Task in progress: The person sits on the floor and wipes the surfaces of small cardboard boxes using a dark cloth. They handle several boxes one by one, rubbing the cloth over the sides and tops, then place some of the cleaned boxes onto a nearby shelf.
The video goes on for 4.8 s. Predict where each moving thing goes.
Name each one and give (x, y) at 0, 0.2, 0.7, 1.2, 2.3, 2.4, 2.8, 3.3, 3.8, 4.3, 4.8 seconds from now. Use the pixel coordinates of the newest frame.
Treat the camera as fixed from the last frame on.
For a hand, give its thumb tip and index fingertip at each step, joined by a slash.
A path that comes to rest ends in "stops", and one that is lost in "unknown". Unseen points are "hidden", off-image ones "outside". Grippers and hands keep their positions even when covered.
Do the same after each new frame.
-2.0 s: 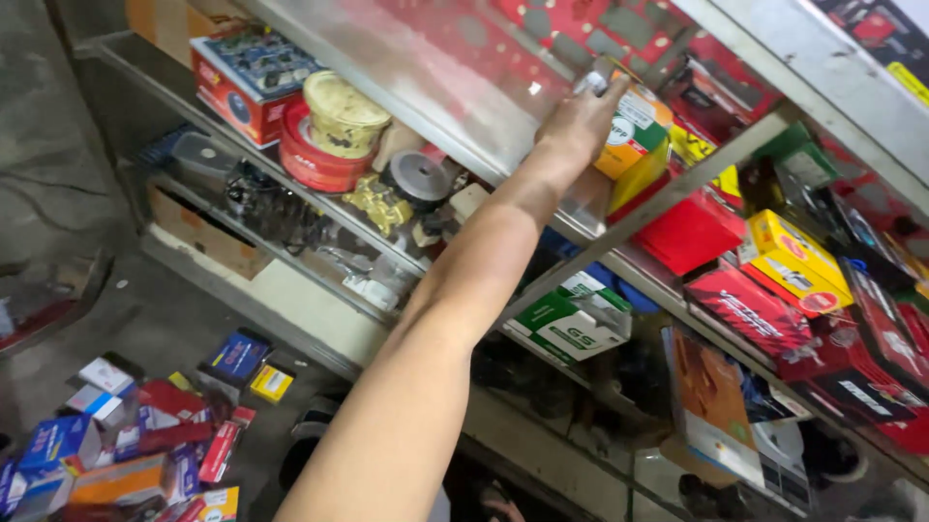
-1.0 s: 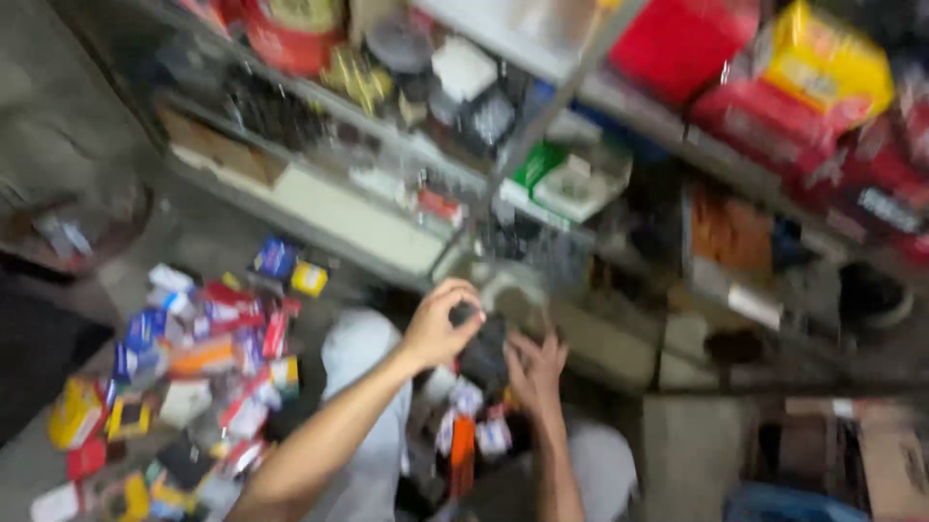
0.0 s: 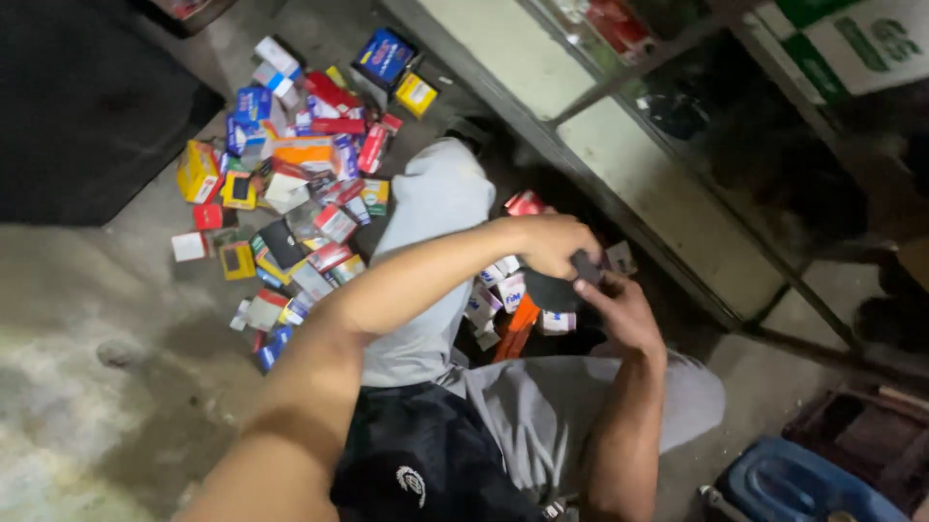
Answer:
dark cloth: (559, 284) (591, 283) (669, 275) (687, 249) hidden hidden hidden (720, 280) (715, 285) (698, 272) (696, 265)
yellow and green cardboard box: (345, 271) (345, 271) (345, 271) (345, 271) (345, 271) (345, 271) (345, 271) (356, 252) (367, 234) (377, 217) (394, 59)
left hand: (569, 281)/(587, 269) (605, 249)/(597, 196) (665, 226)/(663, 197) (689, 230)/(692, 206) (798, 232)/(819, 237) (789, 230)/(804, 215) (749, 254)/(754, 226) (438, 217)/(429, 206) (391, 261)/(384, 246) (387, 243)/(367, 217) (317, 78)/(353, 41)
right hand: (581, 293)/(578, 282) (635, 286)/(629, 295) (709, 275)/(695, 247) (715, 253)/(716, 227) unknown

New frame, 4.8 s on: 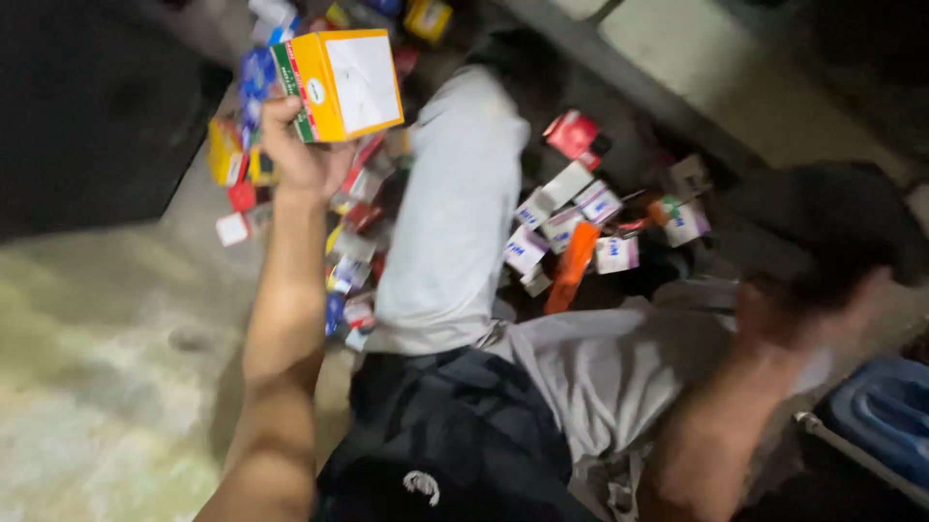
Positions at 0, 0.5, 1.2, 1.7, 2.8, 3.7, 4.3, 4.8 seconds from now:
dark cloth: (820, 229) (758, 171) (760, 170) (771, 180) (774, 207) (744, 192) (772, 206) (814, 205)
yellow and green cardboard box: (338, 86) (688, 162) (701, 145) (703, 155) (669, 208) (679, 157) (722, 197) (684, 196)
left hand: (292, 98)/(324, 34) (707, 162)/(729, 113) (717, 145)/(726, 113) (711, 163)/(734, 94) (691, 205)/(701, 176) (704, 158)/(702, 106) (720, 181)/(765, 133) (710, 206)/(741, 138)
right hand: (881, 271)/(854, 206) (731, 214)/(776, 154) (715, 227)/(749, 173) (739, 234)/(764, 176) (782, 232)/(749, 212) (709, 233)/(727, 190) (756, 227)/(726, 203) (735, 271)/(781, 203)

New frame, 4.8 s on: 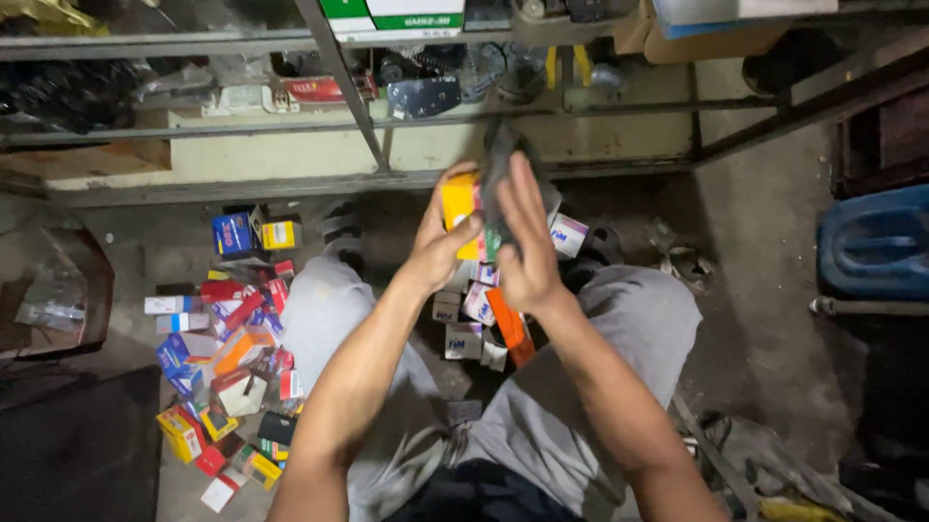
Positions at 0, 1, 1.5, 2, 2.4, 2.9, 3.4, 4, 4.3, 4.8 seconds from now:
dark cloth: (504, 174) (523, 187) (579, 187) (499, 185) (499, 199) (486, 188) (505, 209) (519, 173) (499, 197) (521, 169)
yellow and green cardboard box: (469, 216) (479, 193) (504, 210) (504, 236) (499, 247) (474, 205) (497, 239) (480, 188) (463, 176) (473, 203)
left hand: (478, 213)/(465, 159) (503, 220)/(453, 144) (514, 257)/(489, 165) (514, 258)/(499, 185) (508, 267)/(494, 207) (498, 231)/(468, 168) (504, 267)/(499, 199) (476, 206)/(448, 140) (455, 180)/(428, 139) (447, 175)/(452, 160)
right hand: (495, 249)/(494, 185) (548, 225)/(529, 194) (624, 178)/(577, 153) (523, 221)/(505, 180) (516, 220)/(500, 188) (501, 228)/(507, 180) (523, 214)/(500, 186) (553, 166)/(512, 152) (528, 190)/(496, 176) (521, 198)/(504, 177)

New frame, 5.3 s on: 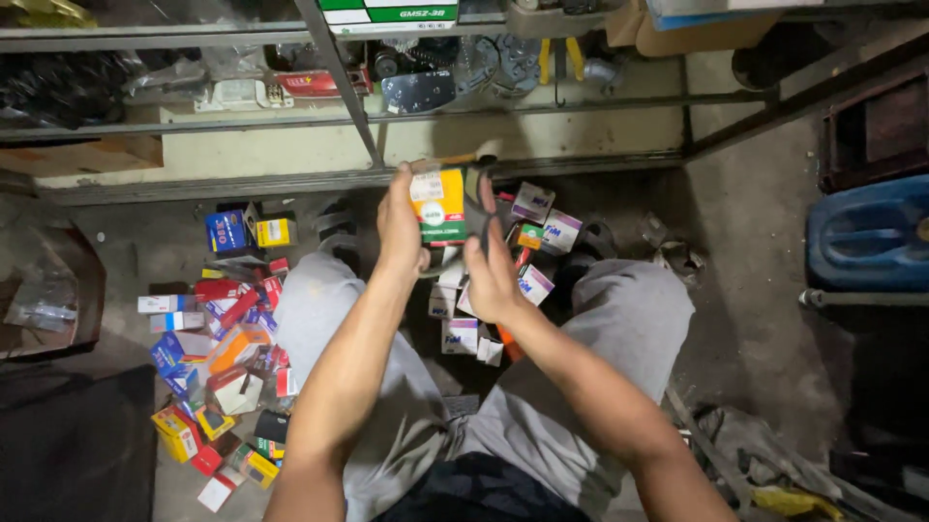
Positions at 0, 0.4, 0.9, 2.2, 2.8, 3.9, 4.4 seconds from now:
dark cloth: (479, 203) (495, 183) (481, 199) (478, 204) (496, 196) (487, 195) (517, 185)
yellow and green cardboard box: (440, 206) (466, 226) (437, 194) (432, 210) (453, 222) (442, 199) (472, 214)
left hand: (410, 169)/(435, 167) (441, 180)/(461, 185) (392, 166)/(428, 166) (425, 196)/(432, 178) (436, 198)/(445, 184) (428, 188)/(447, 180) (470, 213)/(468, 194)
right hand: (477, 231)/(491, 182) (509, 209)/(489, 178) (481, 220)/(470, 189) (485, 241)/(484, 194) (490, 227)/(484, 190) (485, 233)/(485, 194) (519, 216)/(507, 198)

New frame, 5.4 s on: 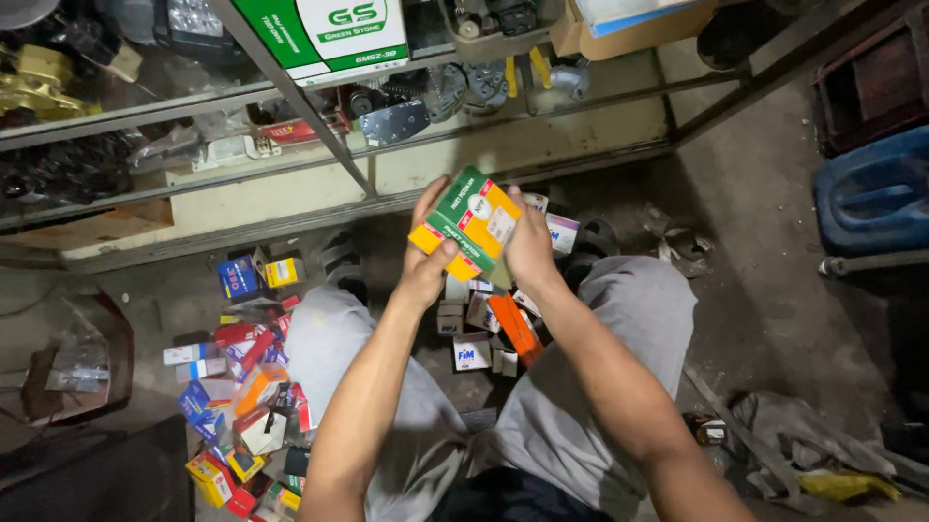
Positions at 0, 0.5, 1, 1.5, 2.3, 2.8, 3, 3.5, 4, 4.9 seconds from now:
dark cloth: (476, 192) (465, 197) (476, 207) (477, 198) (459, 191) (496, 188) (440, 196) (495, 188) (491, 179) (477, 181)
yellow and green cardboard box: (467, 223) (438, 218) (448, 227) (458, 236) (432, 233) (432, 214) (404, 212) (460, 214) (460, 220) (439, 219)
left hand: (455, 244)/(444, 181) (447, 217)/(412, 169) (449, 224)/(430, 181) (475, 240)/(450, 188) (442, 224)/(423, 185) (415, 210)/(406, 167) (414, 199)/(397, 168) (433, 209)/(411, 183) (473, 237)/(431, 192) (427, 210)/(430, 168)
right hand: (520, 190)/(492, 201) (489, 223)/(486, 195) (482, 241)/(474, 192) (499, 218)/(486, 181) (472, 249)/(452, 204) (532, 198)/(501, 199) (460, 250)/(447, 203) (509, 186)/(465, 181) (514, 191)/(490, 179) (478, 202)/(458, 185)

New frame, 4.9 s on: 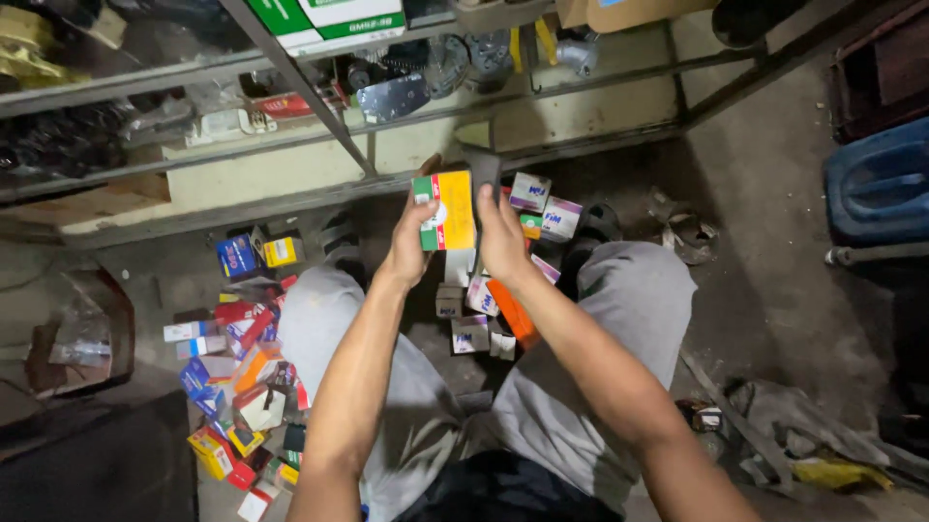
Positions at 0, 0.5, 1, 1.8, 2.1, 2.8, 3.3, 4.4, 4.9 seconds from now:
dark cloth: (482, 171) (484, 172) (470, 167) (483, 207) (498, 210) (469, 184) (463, 184) (472, 193) (495, 199)
yellow and green cardboard box: (444, 210) (461, 224) (446, 210) (444, 201) (449, 196) (416, 200) (425, 204) (481, 252) (466, 233)
left hand: (431, 202)/(435, 158) (449, 214)/(454, 175) (430, 200)/(425, 156) (438, 209)/(415, 149) (450, 208)/(410, 145) (435, 199)/(412, 162) (433, 199)/(401, 177) (493, 260)/(434, 165) (475, 230)/(437, 204)
right hand: (483, 193)/(463, 176) (509, 180)/(478, 179) (468, 225)/(458, 185) (485, 211)/(461, 206) (510, 205)/(486, 212) (465, 240)/(463, 203) (463, 230)/(463, 192) (495, 220)/(477, 194) (489, 206)/(487, 188)

